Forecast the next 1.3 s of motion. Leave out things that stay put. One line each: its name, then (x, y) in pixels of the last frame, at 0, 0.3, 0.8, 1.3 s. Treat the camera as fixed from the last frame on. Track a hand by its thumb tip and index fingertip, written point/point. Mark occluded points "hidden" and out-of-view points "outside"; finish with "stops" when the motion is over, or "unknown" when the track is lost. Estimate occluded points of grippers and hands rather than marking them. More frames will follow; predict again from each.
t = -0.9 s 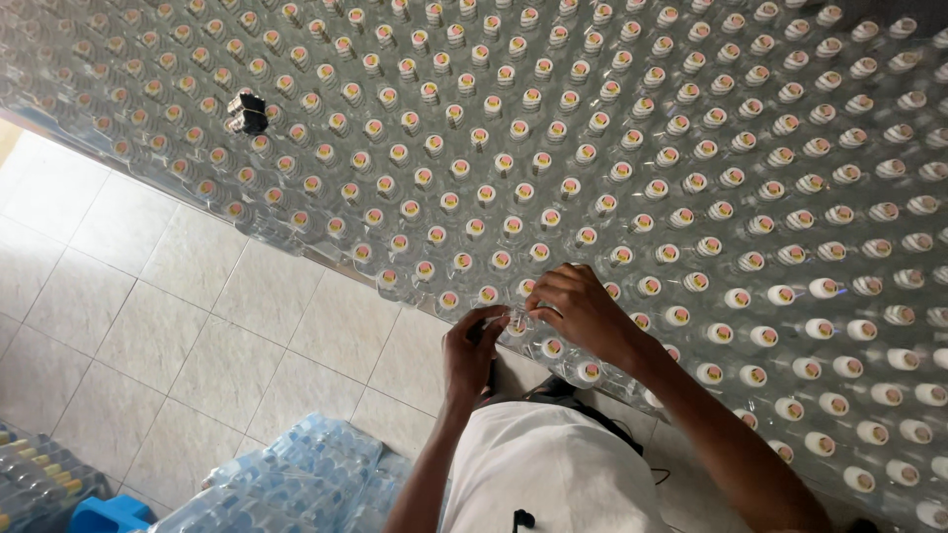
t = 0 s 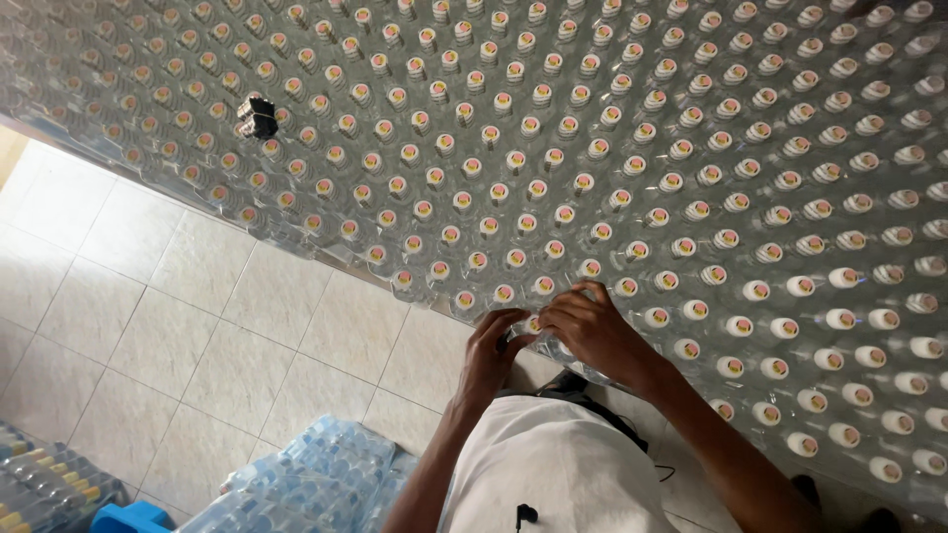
stack of black-and-white cap seals: hidden hidden (481, 363) (500, 367)
left hand: (535, 337)/(529, 315) (537, 339)/(531, 316) (466, 321)/(495, 325) (484, 325)/(520, 324)
right hand: (545, 330)/(541, 326) (548, 333)/(532, 303) (521, 349)/(517, 337) (508, 352)/(510, 347)

